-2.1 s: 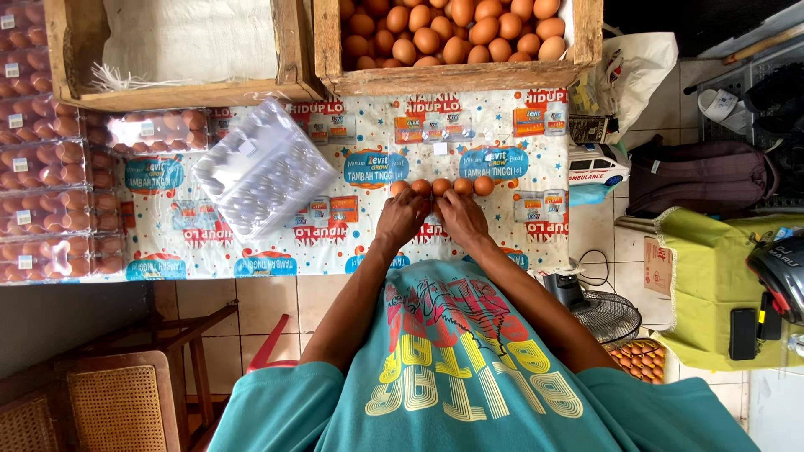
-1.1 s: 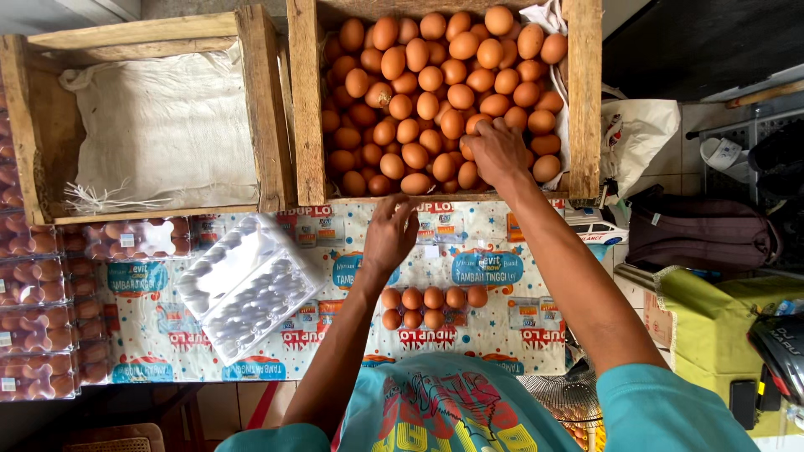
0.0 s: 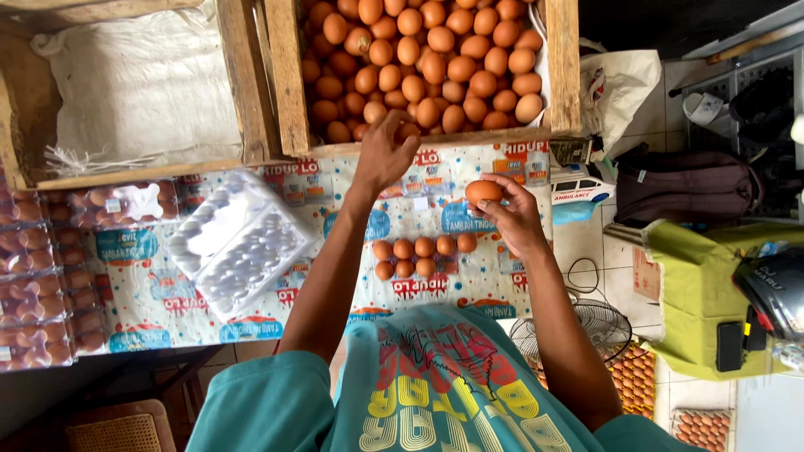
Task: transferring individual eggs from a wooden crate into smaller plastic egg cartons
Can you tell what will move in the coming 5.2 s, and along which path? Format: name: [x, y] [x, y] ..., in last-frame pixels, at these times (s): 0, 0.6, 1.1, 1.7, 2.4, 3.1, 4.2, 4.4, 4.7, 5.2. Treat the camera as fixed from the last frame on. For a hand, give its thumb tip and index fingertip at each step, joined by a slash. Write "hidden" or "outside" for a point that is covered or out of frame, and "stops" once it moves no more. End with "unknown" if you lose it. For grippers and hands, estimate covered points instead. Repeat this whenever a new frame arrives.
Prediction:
brown egg: [407, 132] [434, 275] [444, 261] [447, 263] [438, 259] stops
brown egg: [484, 192] [468, 262] [465, 262] [468, 264] [459, 259] stops
left hand: [415, 141]/[408, 121] [439, 282]/[440, 254] [442, 267]/[452, 250] [450, 272]/[449, 251] [364, 249]/[368, 245] [387, 257]/[368, 251] [427, 259]/[413, 250] [437, 260]/[430, 252] [426, 257]/[403, 253] [424, 257]/[400, 257]
right hand: [482, 202]/[484, 172] [464, 275]/[466, 251] [464, 282]/[466, 256] [473, 262]/[483, 239] [485, 215]/[480, 206] [479, 247]/[476, 239] [467, 253]/[475, 247] [449, 258]/[480, 242] [449, 254]/[473, 239] [446, 263]/[471, 260]

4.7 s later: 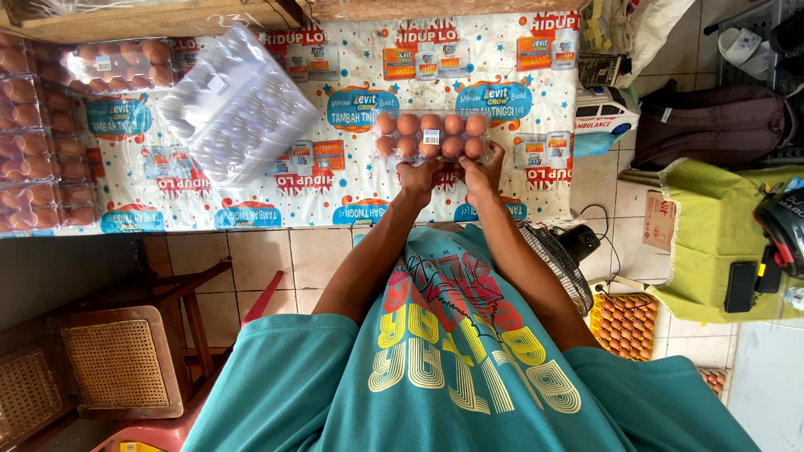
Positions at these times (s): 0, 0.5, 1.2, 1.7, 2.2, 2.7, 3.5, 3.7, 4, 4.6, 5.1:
clear plastic egg carton: [431, 136] [431, 137] [432, 138] [432, 138] [435, 140] [437, 140] [432, 142] [388, 132] [279, 125] [127, 69] [133, 63]
left hand: [440, 158]/[416, 157] [439, 158]/[413, 159] [421, 159]/[399, 159] [397, 159]/[379, 161] [387, 157]/[373, 154] [383, 136]/[378, 132] [386, 145]/[373, 137] [328, 143]/[313, 134] [204, 141]/[196, 133] [66, 86]/[58, 87] [81, 79]/[69, 101]
right hand: [466, 153]/[492, 140] [463, 160]/[490, 158] [445, 188]/[440, 159] [424, 186]/[415, 157] [409, 186]/[397, 160] [408, 181]/[399, 160] [472, 137]/[498, 110] [429, 135]/[452, 97] [324, 123]/[335, 86] [159, 70]/[166, 33] [159, 61]/[187, 39]

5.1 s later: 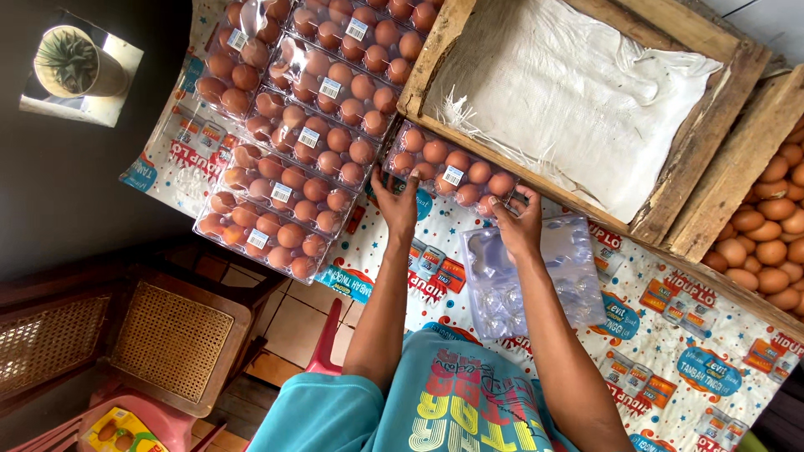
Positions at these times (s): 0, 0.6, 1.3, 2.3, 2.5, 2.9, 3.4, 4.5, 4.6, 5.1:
clear plastic egg carton: hidden hidden hidden [530, 274] [529, 277] [531, 283] [531, 287] [543, 300] [550, 302] [657, 337]
left hand: [419, 172]/[376, 164] [421, 156]/[381, 169] [418, 155]/[385, 168] [492, 333]/[472, 299] [504, 353]/[477, 311] [505, 347]/[479, 322] [507, 345]/[474, 318] [474, 315]/[468, 290] [491, 316]/[474, 287] [598, 348]/[603, 321]
right hand: [493, 198]/[520, 187] [485, 179]/[500, 180] [484, 176]/[497, 184] [563, 322]/[587, 292] [566, 333]/[580, 305] [573, 324]/[577, 309] [574, 330]/[579, 315] [602, 349]/[606, 334] [603, 363]/[610, 345] [703, 374]/[716, 355]

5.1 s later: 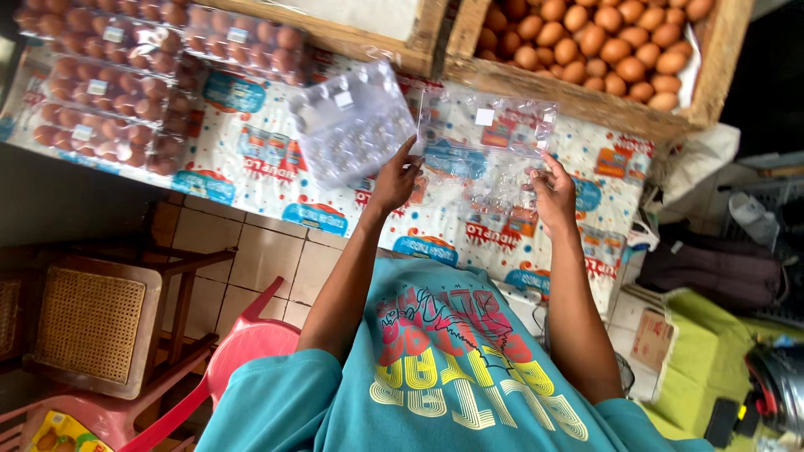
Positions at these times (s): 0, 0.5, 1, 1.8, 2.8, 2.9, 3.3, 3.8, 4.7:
clear plastic egg carton: [484, 151] [495, 186] [504, 182] stops
brown egg: hidden hidden hidden hidden [663, 95] [648, 117] [563, 202] [539, 203] [533, 202]
brown egg: hidden hidden hidden hidden hidden [562, 90] [543, 134] [513, 198] [521, 199]
left hand: [417, 161]/[413, 134] [447, 191]/[448, 163] [449, 198]/[454, 168] [482, 179]/[477, 185] [567, 98]/[570, 73] [576, 91]/[581, 67] [565, 139]/[574, 107] [519, 209]/[532, 192] [530, 195]/[537, 176]
right hand: [533, 172]/[542, 153] [537, 203]/[563, 191] [525, 226]/[537, 198] [592, 152]/[611, 138] [648, 101]/[668, 81] [636, 125]/[655, 104] [553, 212]/[560, 190] [537, 214]/[538, 190] [624, 103]/[636, 81]

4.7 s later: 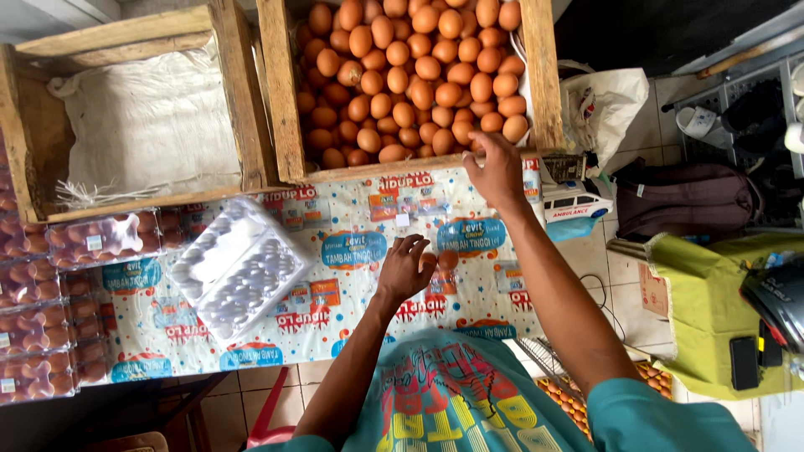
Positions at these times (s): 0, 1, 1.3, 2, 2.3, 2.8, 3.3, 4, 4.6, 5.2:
brown egg: [428, 262] [409, 260] stops
brown egg: hidden [469, 110] [473, 141] [407, 263] [405, 260] [442, 261] [446, 255] stops
brown egg: hidden hidden [410, 113] [372, 275] [372, 281] [385, 264] stops
brown egg: hidden hidden hidden hidden hidden hidden hidden [449, 20] [452, 24] [445, 102]
left hand: [427, 266]/[428, 242] [411, 134]/[410, 116] [417, 131]/[410, 106] [379, 281]/[378, 258] [376, 289]/[374, 262] [388, 270]/[391, 262] [389, 271]/[390, 247] [385, 164]/[393, 148] [378, 60]/[376, 32] [367, 58]/[366, 39]
right hand: [467, 157]/[467, 135] [461, 118]/[467, 89] [464, 149]/[472, 117] [405, 281]/[399, 260] [409, 274]/[407, 268] [425, 287]/[430, 253] [430, 259]/[436, 230] [444, 41]/[451, 6] [442, 42]/[450, 11] [435, 115]/[447, 85]

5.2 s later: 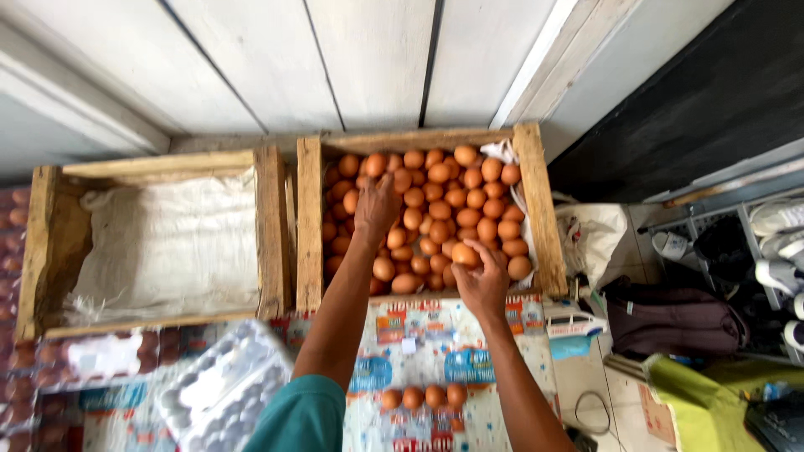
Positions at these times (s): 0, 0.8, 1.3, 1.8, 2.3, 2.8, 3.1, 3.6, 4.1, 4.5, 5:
brown egg: [465, 255] [405, 410] [384, 429] [373, 413] [371, 420] [371, 419] [371, 419] [371, 419] [371, 419] [371, 419] hidden
brown egg: [384, 192] [358, 415] [373, 392] stops
brown egg: hidden hidden hidden hidden hidden hidden [416, 214] [418, 221] [428, 279] [416, 357] [419, 417]
brown egg: hidden hidden hidden hidden hidden hidden hidden [351, 192] [359, 210] [365, 339] [383, 424]
left hand: [390, 202]/[390, 187] [367, 413]/[362, 384] [375, 396]/[379, 381] [365, 423]/[364, 399] [358, 416]/[363, 400] [367, 355]/[368, 347] [369, 309]/[371, 301] [360, 208]/[368, 182] [367, 223]/[364, 204] [371, 352]/[362, 315] [387, 438]/[384, 410]
right hand: [455, 267]/[466, 240] [399, 424]/[405, 394] [386, 441]/[379, 419] [376, 417]/[370, 404] [374, 434]/[368, 411] [415, 276]/[415, 258] [414, 231]/[407, 210] [415, 234]/[409, 213] [419, 290]/[421, 265] [404, 367]/[417, 340] [415, 430]/[416, 404]

